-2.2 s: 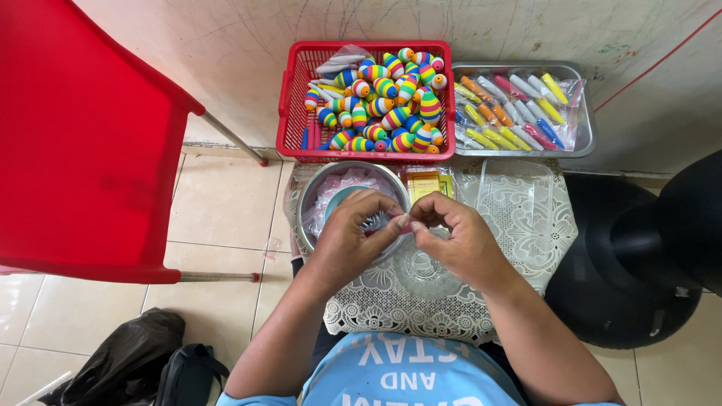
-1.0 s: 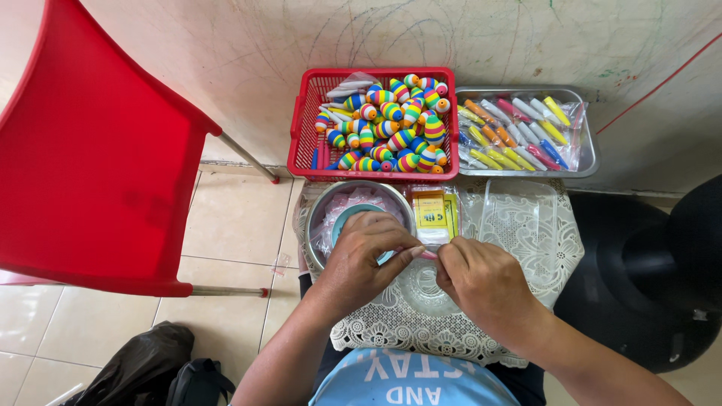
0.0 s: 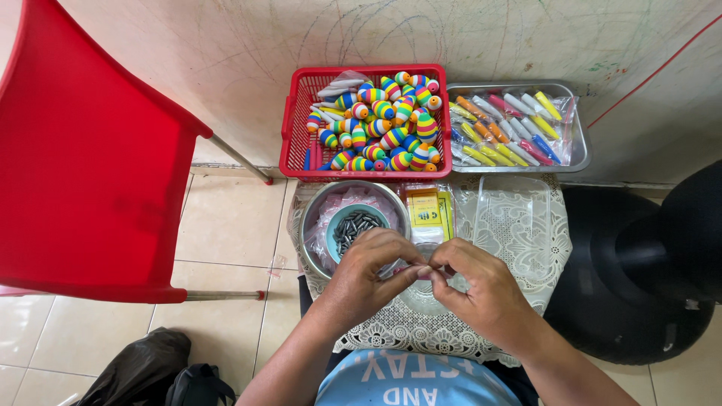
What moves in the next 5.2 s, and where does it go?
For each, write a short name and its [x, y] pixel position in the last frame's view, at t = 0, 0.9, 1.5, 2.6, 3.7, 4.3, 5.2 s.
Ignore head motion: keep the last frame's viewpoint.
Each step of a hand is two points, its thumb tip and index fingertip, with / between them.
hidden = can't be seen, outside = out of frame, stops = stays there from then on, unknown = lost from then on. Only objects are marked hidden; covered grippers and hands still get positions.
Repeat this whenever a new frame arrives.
pink stick float in a clear bag: [420, 272] [400, 267] [407, 272] [397, 257] [407, 267] [398, 265] [396, 269]
left hand: [431, 276]/[420, 268] [419, 259]/[411, 260] [424, 259]/[414, 262] [415, 239]/[411, 238] [424, 252]/[415, 256] [412, 252]/[401, 254] [402, 253]/[394, 253]
right hand: [429, 277]/[429, 277] [421, 267]/[422, 267] [426, 264]/[427, 266] [412, 246]/[410, 247] [422, 263]/[418, 264] [413, 269]/[415, 269] [409, 273]/[415, 282]

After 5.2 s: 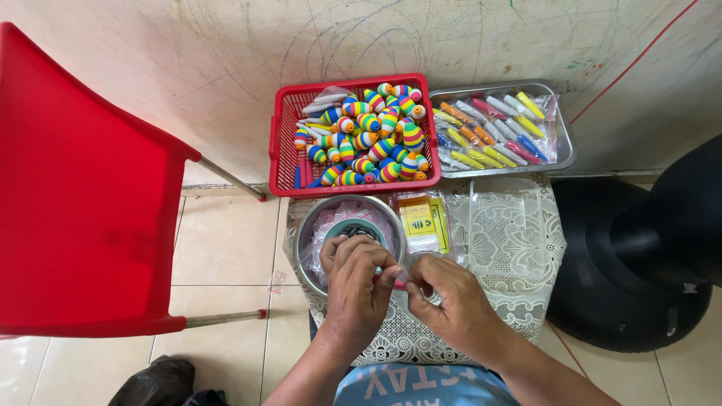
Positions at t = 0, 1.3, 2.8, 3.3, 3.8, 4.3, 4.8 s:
pink stick float in a clear bag: [391, 283] [343, 181] [305, 99] [305, 99] [306, 108] stops
small clear plastic bag: hidden hidden hidden hidden hidden [294, 251] [305, 235]
left hand: [396, 267]/[389, 267] [344, 179]/[346, 184] [291, 94]/[293, 93] [292, 99]/[289, 94] [268, 181]/[262, 173] [305, 256]/[289, 257] [285, 229]/[292, 240]
right hand: [405, 285]/[412, 294] [434, 250]/[429, 247] [442, 264]/[441, 263] [449, 264]/[446, 261] [461, 260]/[457, 262] [449, 263]/[444, 265] [440, 257]/[432, 255]

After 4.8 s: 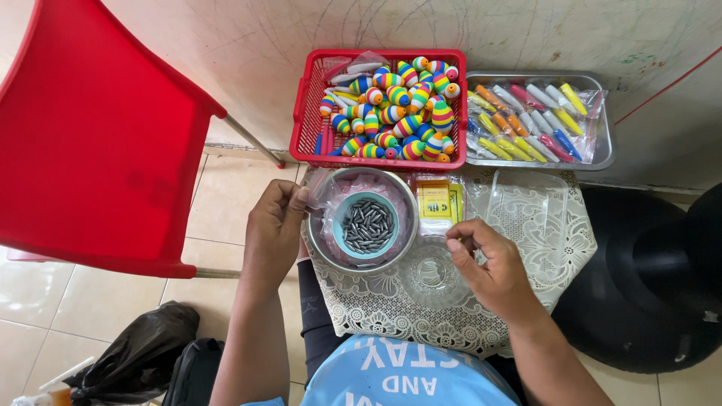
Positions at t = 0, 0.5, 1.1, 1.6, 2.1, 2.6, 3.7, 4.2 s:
small clear plastic bag: [320, 198] [383, 211] [424, 232] [411, 215] [417, 211] [422, 220] [421, 202] [434, 231]
left hand: [301, 189]/[307, 201] [368, 198]/[365, 206] [417, 245]/[409, 246] [392, 212]/[389, 214] [400, 210]/[395, 206] [421, 237]/[412, 236] [390, 219]/[378, 195] [441, 249]/[438, 228]
right hand: [453, 239]/[445, 237] [398, 228]/[397, 236] [435, 206]/[422, 205] [438, 210]/[429, 211] [452, 201]/[436, 199] [423, 220]/[421, 199] [462, 196]/[455, 211] [449, 216]/[447, 243]

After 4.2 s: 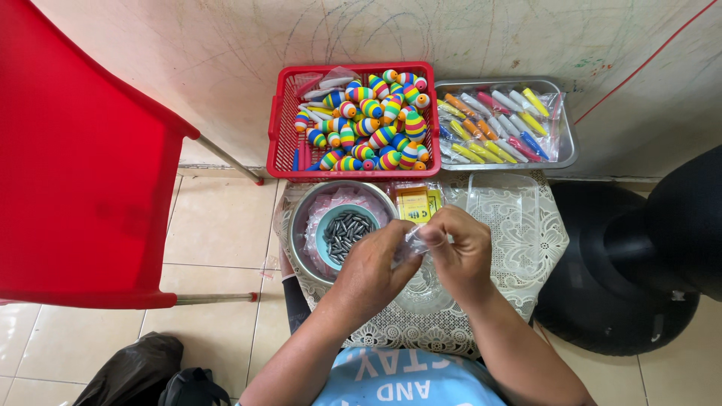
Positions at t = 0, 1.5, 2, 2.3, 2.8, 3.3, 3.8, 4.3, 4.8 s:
small clear plastic bag: [415, 240] [407, 226] [412, 232] [405, 234] [409, 235] [387, 249] [377, 242] [294, 230] [300, 227]
left hand: [423, 257]/[419, 237] [380, 231]/[391, 222] [385, 232]/[385, 233] [387, 236]/[381, 237] [424, 253]/[392, 211] [393, 258]/[392, 230] [398, 258]/[379, 226] [314, 231]/[298, 215] [320, 230]/[308, 218]
right hand: [428, 225]/[428, 251] [426, 239]/[437, 225] [435, 239]/[437, 227] [425, 245]/[428, 234] [420, 244]/[418, 248] [384, 265]/[389, 269] [384, 259]/[380, 262] [395, 212]/[393, 200] [413, 217]/[409, 214]

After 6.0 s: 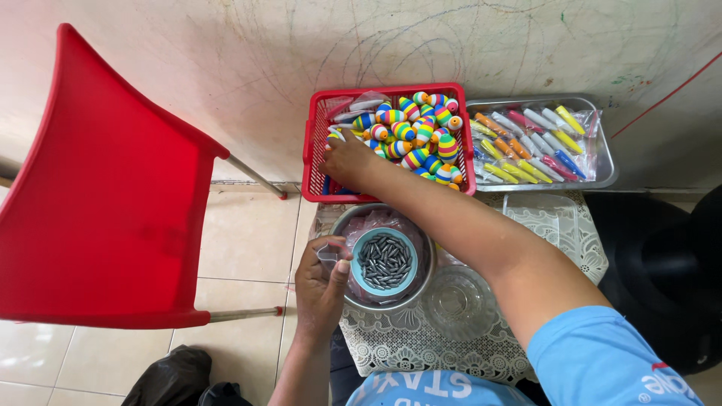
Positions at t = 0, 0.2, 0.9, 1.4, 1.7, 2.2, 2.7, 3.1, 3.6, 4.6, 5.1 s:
small clear plastic bag: [329, 257] [328, 255] [334, 263] [392, 240] [446, 241] [461, 251] [464, 244] [473, 253] [457, 249] [442, 250] [448, 255]
pink stick float: hidden hidden hidden [441, 199] [487, 244] [460, 261] [464, 250] [469, 259] [450, 250] [434, 247] [440, 253]
left hand: [344, 260]/[343, 243] [344, 257]/[343, 241] [351, 266]/[346, 247] [417, 249]/[388, 221] [475, 257]/[453, 219] [476, 264]/[469, 233] [459, 257]/[449, 241] [465, 268]/[464, 249] [472, 262]/[468, 252] [467, 256]/[465, 252] [469, 263]/[463, 246]
right hand: [330, 169]/[329, 172] [329, 170]/[329, 170] [330, 156]/[329, 158] [467, 211]/[463, 203] [517, 261]/[519, 248] [470, 262]/[469, 257] [485, 265]/[489, 251] [493, 275]/[494, 266] [489, 270]/[487, 266] [471, 272]/[470, 259] [470, 270]/[469, 266]

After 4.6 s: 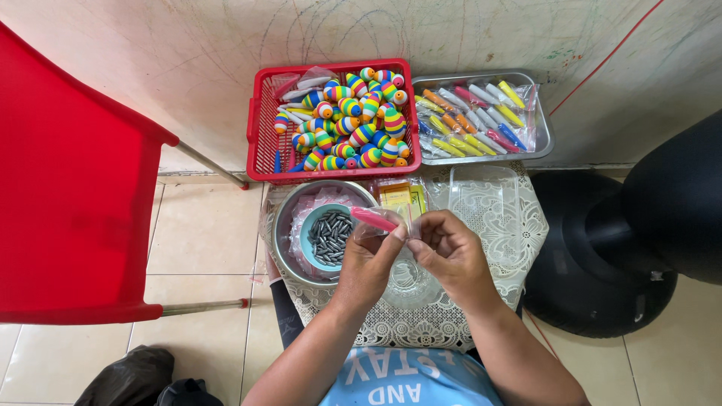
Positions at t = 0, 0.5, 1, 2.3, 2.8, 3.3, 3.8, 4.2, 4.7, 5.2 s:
small clear plastic bag: [384, 223] [390, 228] [400, 239] [397, 239] [403, 256] [407, 258] [414, 262] [427, 242] [436, 242] [441, 110]
pink stick float: [375, 220] [381, 227] [397, 246] [387, 246] [396, 265] [406, 260] [415, 265] [418, 244] [431, 242] [439, 111]
left hand: [407, 228]/[405, 224] [409, 234]/[404, 219] [402, 233]/[403, 231] [403, 234]/[398, 236] [409, 242]/[403, 242] [393, 241]/[385, 247] [414, 263]/[408, 259] [416, 255]/[409, 231] [411, 256]/[407, 239] [386, 264]/[385, 247]
right hand: [411, 243]/[411, 231] [412, 242]/[411, 238] [413, 246]/[409, 242] [407, 238]/[402, 241] [412, 243]/[411, 249] [427, 244]/[424, 249] [402, 268]/[390, 263] [425, 239]/[419, 242] [437, 247]/[432, 245] [447, 107]/[442, 109]

